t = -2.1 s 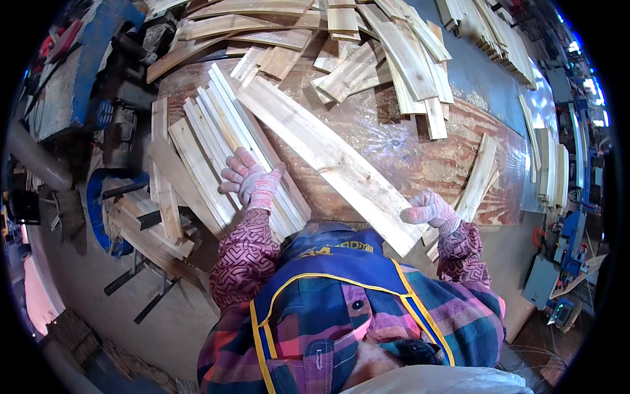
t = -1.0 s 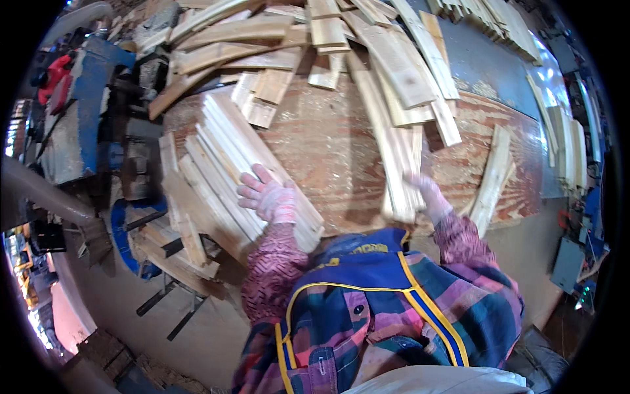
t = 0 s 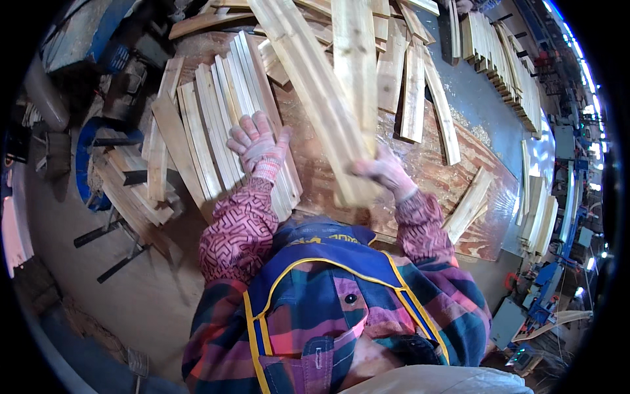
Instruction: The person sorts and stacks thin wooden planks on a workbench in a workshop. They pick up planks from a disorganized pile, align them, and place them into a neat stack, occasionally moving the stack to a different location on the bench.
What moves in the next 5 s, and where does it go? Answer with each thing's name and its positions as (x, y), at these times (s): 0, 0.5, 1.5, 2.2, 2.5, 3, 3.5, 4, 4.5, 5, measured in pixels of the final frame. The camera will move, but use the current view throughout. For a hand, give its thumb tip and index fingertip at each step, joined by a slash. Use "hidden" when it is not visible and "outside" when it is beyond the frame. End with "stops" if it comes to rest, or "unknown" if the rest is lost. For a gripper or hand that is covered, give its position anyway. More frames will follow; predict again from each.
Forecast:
bunch of pale planks: (315, 94) (279, 106) hidden hidden hidden hidden hidden hidden hidden hidden
pair of wide pale planks: (356, 59) (390, 66) (418, 151) (290, 106) (290, 106) (290, 106) (290, 106) hidden hidden hidden
pair of narrow pale planks: (433, 98) (433, 98) (433, 98) (433, 98) (437, 86) (443, 115) (345, 81) (294, 78) hidden hidden
left hand: (288, 133)/(256, 113) (294, 137)/(258, 113) (293, 138)/(259, 112) (301, 127)/(271, 102) (298, 129)/(271, 101) (300, 130)/(274, 100) (301, 126)/(272, 103) (322, 123)/(309, 95) (317, 125)/(316, 114) (287, 80)/(295, 94)
right hand: (354, 166)/(354, 157) (391, 116)/(385, 119) (406, 211)/(392, 207) (388, 109)/(405, 105) (439, 112)/(450, 102) (445, 149)/(432, 148) (365, 169)/(353, 156) (313, 57)/(314, 44) (274, 27)/(266, 21) (297, 35)/(294, 32)

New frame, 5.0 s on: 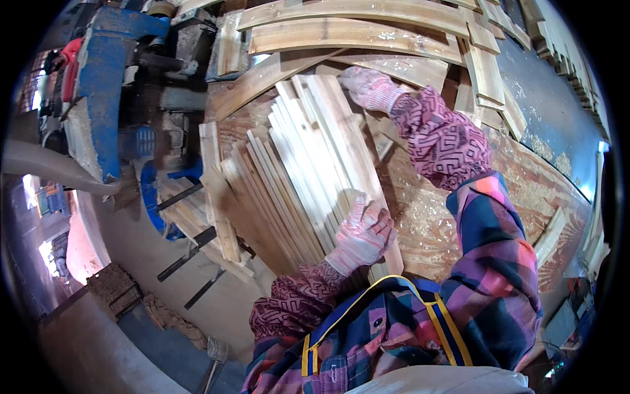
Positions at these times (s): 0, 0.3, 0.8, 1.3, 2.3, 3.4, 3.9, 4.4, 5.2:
small bunch of tan planks: (354, 37) (354, 37) (451, 88) (408, 84) (381, 187) (371, 168) hidden hidden hidden
long brown plank: (271, 74) (271, 74) (271, 74) (271, 74) (271, 74) (291, 66) (214, 188) (214, 306) (203, 248)
long pale plank: hidden hidden hidden hidden (410, 73) (375, 28) (410, 237) (378, 220) hidden
left hand: (353, 195)/(363, 216) (354, 183)/(361, 197) (354, 186)/(366, 194) (360, 193)/(363, 191) (310, 241)/(294, 229) (244, 109)/(230, 80) (249, 267)/(250, 240) (243, 324)/(249, 314) (218, 259)/(218, 256)
right hand: (354, 92)/(348, 85) (485, 165)/(482, 153) (469, 100)/(453, 59) (445, 104)/(438, 75) (384, 219)/(392, 183) (421, 88)/(428, 43) (409, 255)/(411, 231) (396, 223)/(415, 205) (422, 200)/(432, 193)

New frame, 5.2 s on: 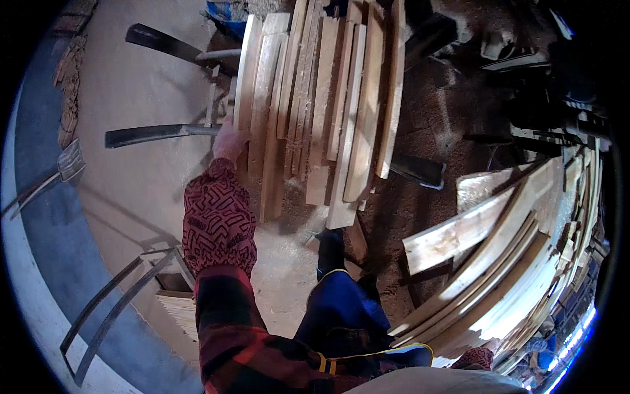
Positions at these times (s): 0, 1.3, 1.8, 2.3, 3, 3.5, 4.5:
stack of pale wooden planks: (512, 291) (512, 291) (512, 291) (483, 298) (483, 293) (479, 291) (472, 275)
long brown plank: (246, 89) (259, 88) (304, 101) hidden hidden hidden hidden
left hand: (242, 132)/(241, 125) (260, 130)/(258, 124) (298, 140)/(282, 127) (449, 297)/(439, 274) (489, 300)/(473, 281) (488, 298)/(484, 275) (490, 292)/(475, 273)
right hand: (497, 333)/(495, 331) (491, 336)/(488, 338) (491, 333)/(484, 332) (495, 334)/(485, 330) (490, 336)/(481, 331) (485, 339)/(472, 339) (484, 338)/(473, 336)

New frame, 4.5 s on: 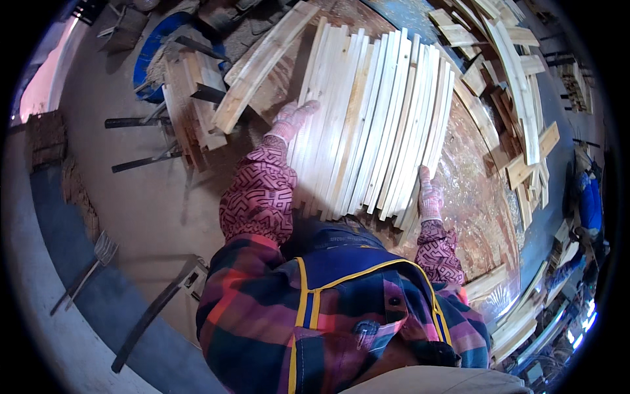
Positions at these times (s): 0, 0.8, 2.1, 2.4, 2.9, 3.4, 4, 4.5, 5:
thin pale plank: hidden (454, 169) (442, 173) (430, 180) (425, 187) hidden hidden hidden hidden
wide pale plank: hidden (514, 97) (514, 97) (514, 97) (491, 103) (441, 162) hidden hidden hidden
long whitish plank: hidden (504, 184) (504, 184) (504, 184) (504, 184) (504, 184) (455, 191) (448, 158) (448, 161)
pale knotted plank: hidden hidden hidden hidden hidden hidden (520, 119) (520, 119) (535, 133)
left hand: (317, 102)/(307, 104) (345, 84)/(319, 67) (346, 83)/(315, 70) (339, 89)/(312, 80) (333, 92)/(306, 84) (337, 88)/(307, 81) (329, 87)/(301, 79) (330, 90)/(305, 81) (326, 94)/(305, 89)
right hand: (424, 167)/(426, 181) (476, 136)/(492, 137) (445, 167)/(442, 167) (434, 160)/(436, 171) (474, 104)/(473, 116) (453, 178)/(464, 174) (433, 231)/(437, 216) (439, 170)/(438, 165) (517, 119)/(514, 117)

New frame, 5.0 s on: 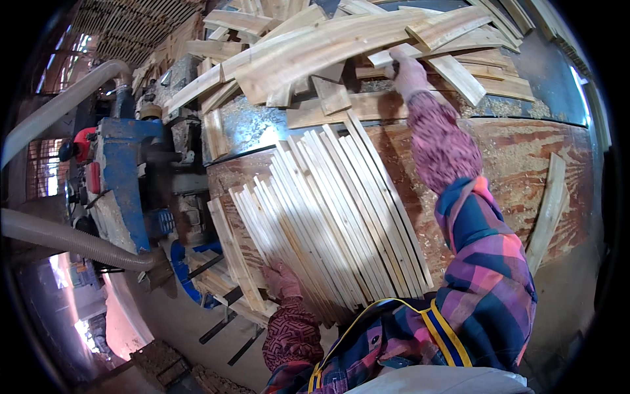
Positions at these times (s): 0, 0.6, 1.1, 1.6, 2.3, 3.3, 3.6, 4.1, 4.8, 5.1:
pale knotted plank: (413, 49) (414, 229) (413, 280) (413, 280) hidden hidden hidden hidden hidden hidden
wide pale knotted plank: (320, 54) (320, 54) (397, 139) (394, 207) hidden hidden hidden hidden hidden hidden
wide cream plank: hidden (375, 168) (375, 168) (375, 168) (421, 231) (407, 200) hidden hidden hidden hidden
flat tan plank: (359, 107) (359, 107) (359, 107) (359, 107) (359, 107) (341, 114) (399, 128) (408, 202) hidden hidden
wide light tan plank: hidden hidden hidden hidden hidden hidden (276, 68) (276, 68) (416, 88) (466, 190)
right hand: (392, 62)/(388, 62) (440, 302)/(441, 287) (414, 159)/(406, 153) (399, 239)/(414, 212) (440, 260)/(452, 216) (385, 121)/(372, 96) (425, 157)/(420, 130) (412, 193)/(408, 177) (419, 83)/(397, 87) (478, 192)/(465, 187)

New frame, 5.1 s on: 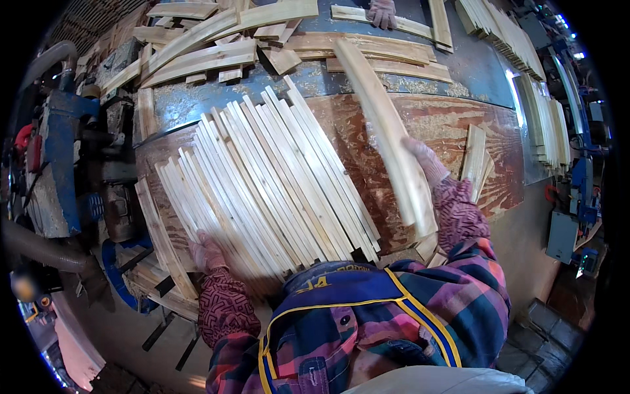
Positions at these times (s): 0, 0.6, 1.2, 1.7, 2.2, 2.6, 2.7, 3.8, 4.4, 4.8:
wide light tan plank: (391, 136) (340, 161) hidden hidden hidden hidden hidden hidden hidden hidden
long cream plank: (202, 61) (202, 61) (230, 61) (362, 153) hidden hidden hidden hidden hidden hidden
tan wooden plank: hidden (271, 49) (271, 49) (271, 49) (276, 44) (311, 27) (332, 40) hidden (354, 140) (354, 140)
long yellowish plank: hidden (235, 14) (235, 14) (235, 14) (235, 14) (235, 14) (235, 14) (215, 29) (248, 45) (376, 146)
right hand: (405, 143)/(393, 144) (301, 103)/(309, 79) (285, 69)/(278, 44) (385, 209)/(380, 197) (303, 57)/(308, 48) (358, 31)/(363, 41) (383, 61)/(385, 67) (219, 47)/(205, 30) (355, 62)/(343, 44) (402, 224)/(410, 207)

